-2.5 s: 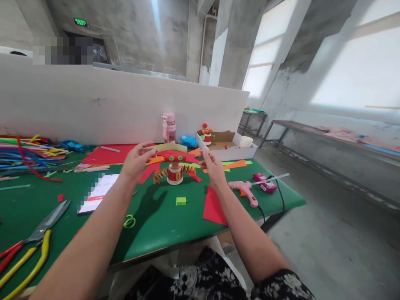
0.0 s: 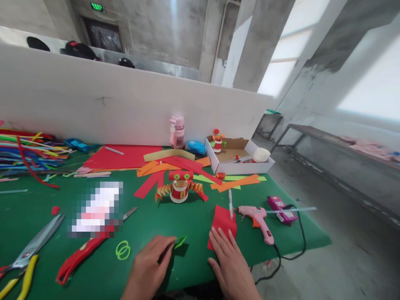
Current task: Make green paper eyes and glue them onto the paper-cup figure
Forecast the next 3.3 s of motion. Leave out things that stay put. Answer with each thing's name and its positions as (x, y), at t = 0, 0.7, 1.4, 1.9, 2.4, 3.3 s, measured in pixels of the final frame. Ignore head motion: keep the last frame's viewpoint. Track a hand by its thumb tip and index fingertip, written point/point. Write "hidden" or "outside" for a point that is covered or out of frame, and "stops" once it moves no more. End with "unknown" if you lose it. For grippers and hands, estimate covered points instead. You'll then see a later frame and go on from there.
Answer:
small folded green paper: (181, 242) (176, 234) (177, 224) stops
red paper rectangle: (223, 226) (213, 224) (211, 229) (211, 228) (198, 229) (215, 238)
left hand: (170, 242)/(176, 240) (164, 237)/(168, 234) (155, 229)/(156, 227) (183, 248)/(184, 226) (185, 247)/(192, 229) (177, 253)/(185, 238)
right hand: (207, 256)/(204, 232) (193, 253)/(193, 228) (216, 220)/(216, 232) (211, 251)/(214, 227) (205, 240)/(202, 222) (239, 231)/(221, 223)

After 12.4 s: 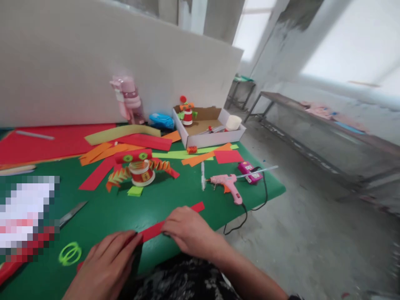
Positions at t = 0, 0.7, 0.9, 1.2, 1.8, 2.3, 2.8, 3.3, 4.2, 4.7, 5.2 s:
long red paper strip: (153, 231) (151, 229) (162, 226) (197, 157) (169, 146) (182, 158) (186, 158) (184, 152) (207, 133) (213, 137) (203, 147)
long orange paper strip: (209, 154) (209, 154) (209, 154) (209, 154) (209, 154) (209, 154) (209, 154) (209, 154) (256, 112) (254, 146) (263, 111)
long orange paper strip: hidden hidden hidden hidden hidden hidden hidden hidden (257, 114) (254, 145) (264, 112)
left hand: (128, 255)/(141, 238) (122, 249)/(133, 238) (127, 246)/(135, 232) unknown
right hand: (166, 230)/(162, 232) (150, 241)/(152, 230) (175, 219)/(165, 218) (211, 157)/(203, 157) (175, 146)/(170, 141) (208, 161)/(203, 155) (208, 156)/(204, 155) (213, 157)/(209, 156) (234, 113)/(231, 114) (246, 125)/(243, 126) (263, 107)/(257, 108)

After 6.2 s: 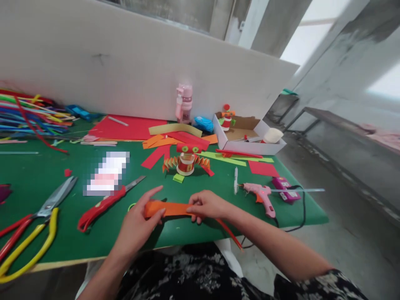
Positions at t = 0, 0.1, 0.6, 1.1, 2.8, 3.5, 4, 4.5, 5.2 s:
long orange paper strip: (193, 210) (191, 211) (197, 203) (197, 208) (189, 208) (183, 215) (183, 214) (187, 206) (183, 205)
long orange paper strip: (193, 211) (191, 211) (197, 204) (197, 209) (187, 208) (181, 215) (181, 214) (187, 206) (183, 205)
left hand: (166, 206)/(159, 187) (163, 204)/(158, 187) (142, 208)/(151, 194) (163, 201)/(160, 204) unknown
right hand: (180, 213)/(190, 213) (184, 212)/(193, 212) (211, 207)/(220, 209) (212, 208)/(219, 212) (236, 205)/(231, 199) (230, 213)/(232, 207) (230, 208)/(232, 204) (226, 202)/(221, 204) (186, 209)/(183, 208)

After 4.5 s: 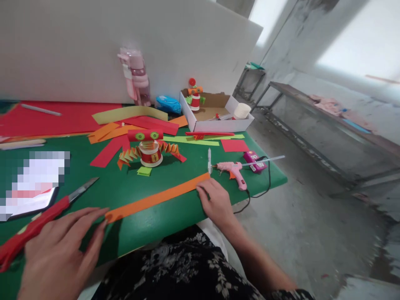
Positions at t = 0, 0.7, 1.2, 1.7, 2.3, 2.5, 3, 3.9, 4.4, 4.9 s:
long orange paper strip: (160, 197) (157, 197) (156, 196) (155, 198) (160, 213) (160, 218) (160, 222) (157, 202) stops
long orange paper strip: (160, 197) (156, 197) (156, 196) (154, 194) (156, 203) (156, 203) (163, 200) (142, 187) stops
left hand: (102, 222)/(102, 211) (111, 213)/(112, 218) (111, 214)/(118, 215) (97, 218)/(114, 208) (89, 260)/(112, 246) (95, 249)/(111, 237) (122, 221)/(130, 214) (100, 208)/(121, 195) (115, 239)/(124, 221) (116, 236)/(123, 222)
right hand: (201, 185)/(196, 187) (159, 201)/(156, 201) (160, 201)/(156, 200) (154, 204)/(152, 187) (179, 204)/(171, 208) (179, 207)/(171, 210) (182, 211)/(173, 212) (165, 176)/(157, 177) (182, 203)/(180, 191) (240, 176)/(242, 176)

